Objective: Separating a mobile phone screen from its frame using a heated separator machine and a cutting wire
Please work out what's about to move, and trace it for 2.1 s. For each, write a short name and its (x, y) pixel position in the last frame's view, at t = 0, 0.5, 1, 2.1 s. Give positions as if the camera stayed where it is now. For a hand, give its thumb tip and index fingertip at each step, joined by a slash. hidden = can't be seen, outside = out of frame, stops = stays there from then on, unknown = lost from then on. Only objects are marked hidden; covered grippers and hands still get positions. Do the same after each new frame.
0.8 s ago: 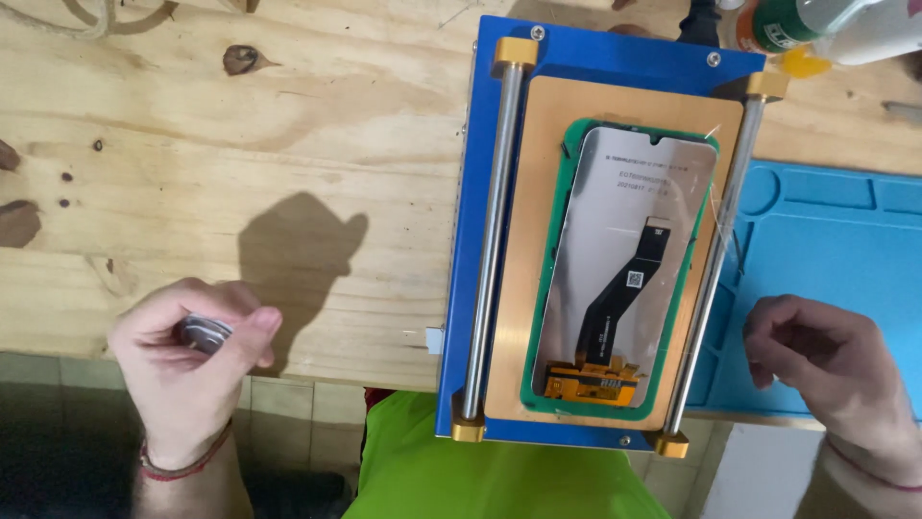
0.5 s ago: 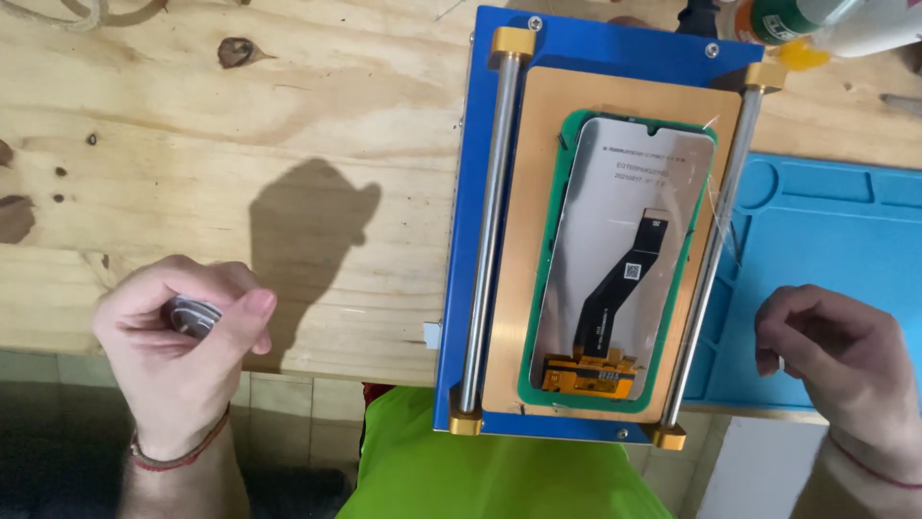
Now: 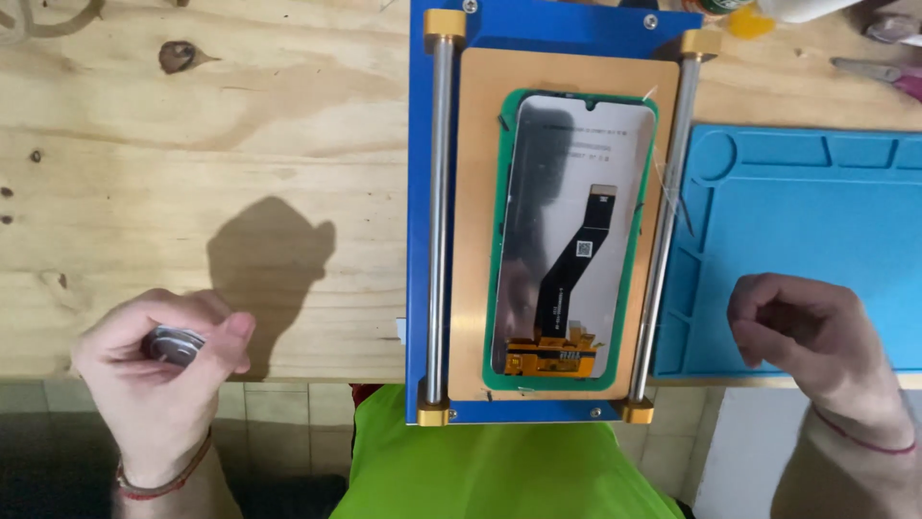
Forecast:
small metal spool of cutting wire: (173, 346) (102, 316) (153, 345) (155, 385)
left hand: (248, 313)/(222, 346) (162, 273)/(149, 308) (222, 310)/(197, 347) (228, 347)/(208, 383)
right hand: (732, 323)/(745, 339) (703, 372)/(700, 371) (779, 361)/(781, 372) (623, 359)/(614, 349)

